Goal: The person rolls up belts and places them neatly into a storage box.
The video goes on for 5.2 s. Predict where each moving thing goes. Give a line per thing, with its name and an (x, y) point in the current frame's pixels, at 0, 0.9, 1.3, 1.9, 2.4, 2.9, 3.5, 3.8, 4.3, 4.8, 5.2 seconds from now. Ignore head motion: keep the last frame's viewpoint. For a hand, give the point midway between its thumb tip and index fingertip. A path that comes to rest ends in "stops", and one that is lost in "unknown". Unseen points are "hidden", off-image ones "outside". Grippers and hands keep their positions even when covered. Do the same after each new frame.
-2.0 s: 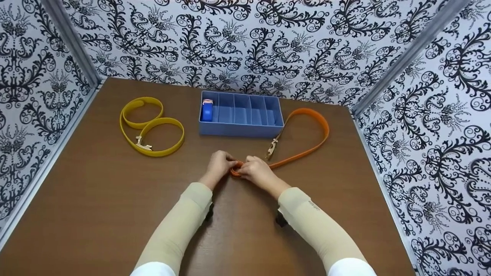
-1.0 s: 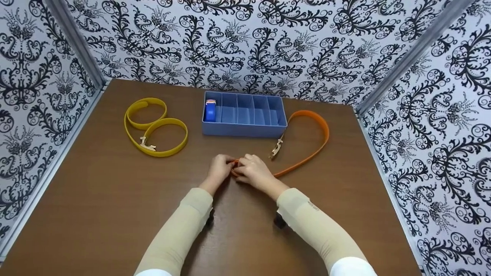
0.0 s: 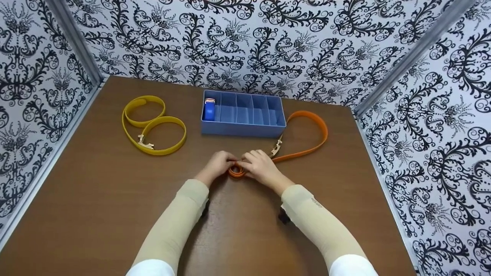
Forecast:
orange belt: (302, 153) (299, 158) (297, 162) (297, 163) (295, 161) (294, 162) (291, 168) (291, 172) (290, 168) (286, 173) (283, 177)
right hand: (241, 170) (237, 173) (235, 175) (242, 175) (247, 176) (243, 179) (236, 180) (237, 178) (242, 178) (237, 182) (233, 180)

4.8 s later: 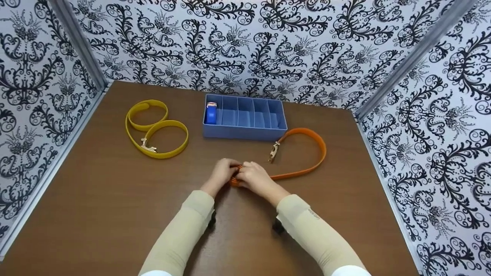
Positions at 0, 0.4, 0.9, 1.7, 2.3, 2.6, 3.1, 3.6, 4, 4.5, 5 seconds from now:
orange belt: (287, 176) (284, 180) (287, 184) (290, 173) (283, 177) (282, 179) (280, 187) (291, 190) (246, 182) (241, 182) (235, 180)
left hand: (240, 168) (232, 170) (233, 170) (236, 171) (236, 171) (235, 167) (228, 168) (229, 169) (232, 170) (239, 172) (240, 168)
right hand: (238, 184) (235, 183) (236, 184) (247, 175) (239, 185) (236, 185) (231, 183) (234, 179) (251, 175) (247, 175) (240, 179)

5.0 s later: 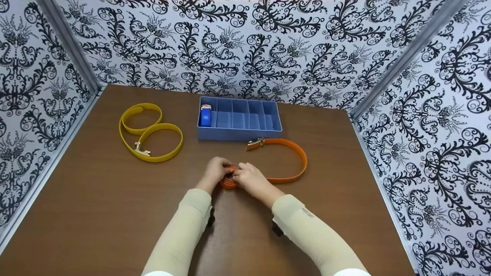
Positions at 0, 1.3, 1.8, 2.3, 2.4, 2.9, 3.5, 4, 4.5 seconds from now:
orange belt: (230, 182) (236, 180) (240, 185) (237, 185) (237, 185) (232, 170) (229, 167) (233, 179) (237, 183)
right hand: (235, 181) (239, 184) (246, 183) (241, 188) (242, 188) (233, 184) (229, 184) (240, 184) (242, 181)

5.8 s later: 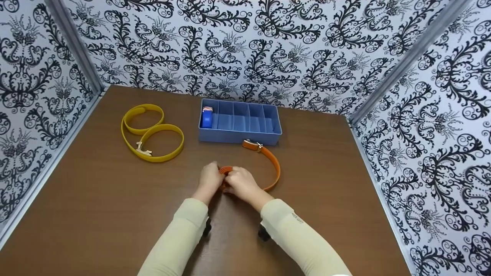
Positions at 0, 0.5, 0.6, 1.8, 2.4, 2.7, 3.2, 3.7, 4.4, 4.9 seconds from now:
orange belt: (226, 172) (227, 183) (227, 184) (230, 186) (232, 172) (231, 174) (237, 188) stops
left hand: (223, 175) (225, 174) (225, 175) (237, 173) (231, 173) (232, 173) (237, 177) stops
right hand: (227, 190) (230, 189) (233, 189) (237, 191) (234, 188) (234, 190) (246, 186) (249, 177) (256, 188) (253, 178)

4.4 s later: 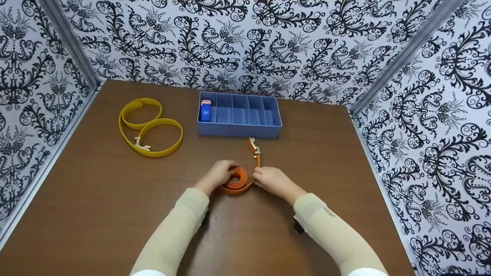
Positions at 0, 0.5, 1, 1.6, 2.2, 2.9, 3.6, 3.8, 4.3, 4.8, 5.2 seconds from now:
orange belt: (238, 181) (237, 181) (236, 181) (233, 183) (231, 181) (232, 176) (231, 163) (231, 166) (237, 175) (237, 181) (234, 181)
left hand: (238, 171) (240, 171) (240, 171) (240, 171) (231, 166) (232, 167) (227, 163) (227, 163) (231, 167) (236, 171) (238, 171)
right hand: (257, 181) (254, 171) (245, 170) (242, 178) (240, 179) (238, 178) (231, 175) (233, 177) (247, 172) (244, 172) (245, 179)

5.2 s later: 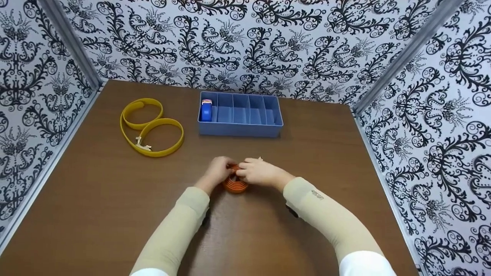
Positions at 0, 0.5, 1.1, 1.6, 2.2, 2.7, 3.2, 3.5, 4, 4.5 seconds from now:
orange belt: (235, 181) (234, 181) (234, 181) (234, 180) (239, 178) (239, 177) (234, 158) (229, 136) (225, 110) (225, 106)
left hand: (238, 170) (238, 169) (239, 169) (238, 171) (237, 187) (237, 182) (232, 163) (227, 141) (226, 115) (227, 107)
right hand: (246, 178) (243, 180) (241, 179) (243, 181) (247, 182) (245, 174) (259, 131) (260, 135) stops

